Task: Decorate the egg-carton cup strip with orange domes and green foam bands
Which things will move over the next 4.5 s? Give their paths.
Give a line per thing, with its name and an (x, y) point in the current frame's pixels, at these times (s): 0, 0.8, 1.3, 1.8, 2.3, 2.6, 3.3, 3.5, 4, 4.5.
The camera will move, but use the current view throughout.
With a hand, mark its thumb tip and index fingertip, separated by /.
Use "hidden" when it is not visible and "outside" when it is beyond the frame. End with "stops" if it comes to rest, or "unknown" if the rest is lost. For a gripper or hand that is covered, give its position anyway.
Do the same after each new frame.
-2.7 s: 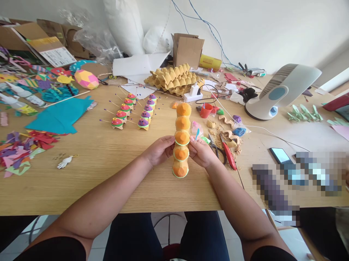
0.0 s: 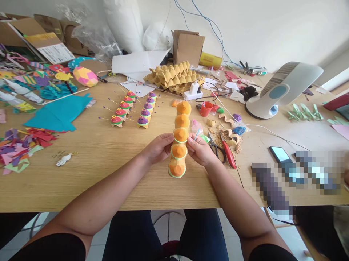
small blue sculpting tool: (196, 135) (196, 136) (195, 136) (190, 134) (185, 138) (187, 135) (183, 139) stops
left hand: (175, 136)/(176, 142) (177, 138)/(181, 138) (174, 131)/(181, 135) (171, 128)/(173, 136) (172, 127)/(173, 138) (172, 127)/(172, 138) (172, 129)/(173, 137) stops

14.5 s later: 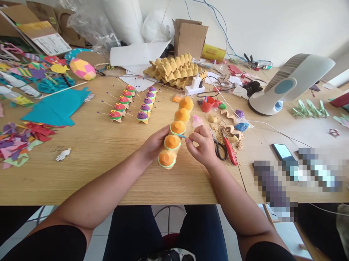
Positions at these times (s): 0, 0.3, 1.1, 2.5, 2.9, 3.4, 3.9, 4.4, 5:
small blue sculpting tool: (184, 136) (185, 136) (183, 137) (182, 138) (181, 137) (184, 135) (195, 126) (181, 139) (182, 137)
left hand: (173, 123)/(177, 131) (174, 125)/(178, 133) (174, 127)/(174, 132) (178, 131)/(178, 137) (178, 131)/(178, 137) (177, 130)/(176, 136) (174, 126)/(179, 130) stops
right hand: (186, 138)/(188, 143) (186, 137)/(186, 140) (185, 138)/(187, 141) (183, 138)/(191, 145) (183, 138)/(191, 145) (187, 135)/(192, 144) (195, 127)/(193, 134) (185, 139)/(190, 146) (185, 139)/(190, 146)

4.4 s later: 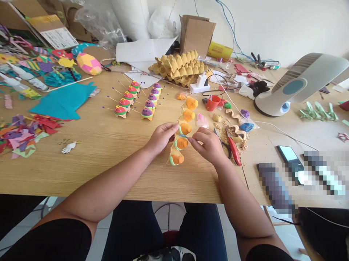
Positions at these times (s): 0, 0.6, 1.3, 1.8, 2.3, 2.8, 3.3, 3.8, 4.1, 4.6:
small blue sculpting tool: (185, 137) (186, 135) (186, 135) (187, 135) (205, 135) (203, 132) (200, 129) stops
left hand: (180, 125)/(179, 131) (179, 125)/(180, 131) (179, 125)/(179, 131) (180, 125)/(179, 131) (180, 124)/(182, 132) (180, 123)/(186, 130) (183, 130)/(186, 131) (185, 134)/(184, 136) (183, 133)/(185, 134) (183, 132)/(183, 134)
right hand: (189, 137)/(194, 144) (189, 137)/(195, 145) (190, 137)/(195, 145) (190, 137)/(196, 146) (206, 122)/(205, 133) (195, 128)/(195, 138) (197, 128)/(200, 138) stops

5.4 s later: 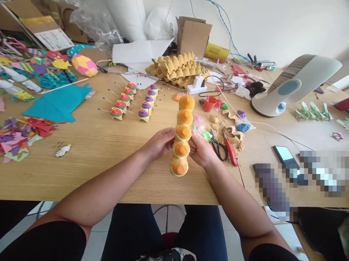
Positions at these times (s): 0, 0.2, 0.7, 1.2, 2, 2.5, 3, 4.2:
egg-carton strip with orange domes: (183, 133) (183, 133) (183, 132) (183, 130) (184, 132) (177, 127) (178, 127) hidden
small blue sculpting tool: (195, 130) (194, 131) (195, 131) (196, 129) (196, 131) (194, 128) (184, 136) (184, 135)
left hand: (176, 131)/(178, 137) (176, 131)/(178, 137) (175, 130)/(179, 135) (176, 129)/(182, 134) (181, 138)/(180, 140) (172, 125)/(175, 131) (172, 125)/(174, 133) unknown
right hand: (192, 129)/(196, 141) (191, 130)/(195, 141) (192, 130)/(195, 142) (192, 130)/(196, 141) (193, 130)/(196, 140) (192, 129)/(192, 135) (187, 139)/(185, 142) (187, 139)/(186, 142)

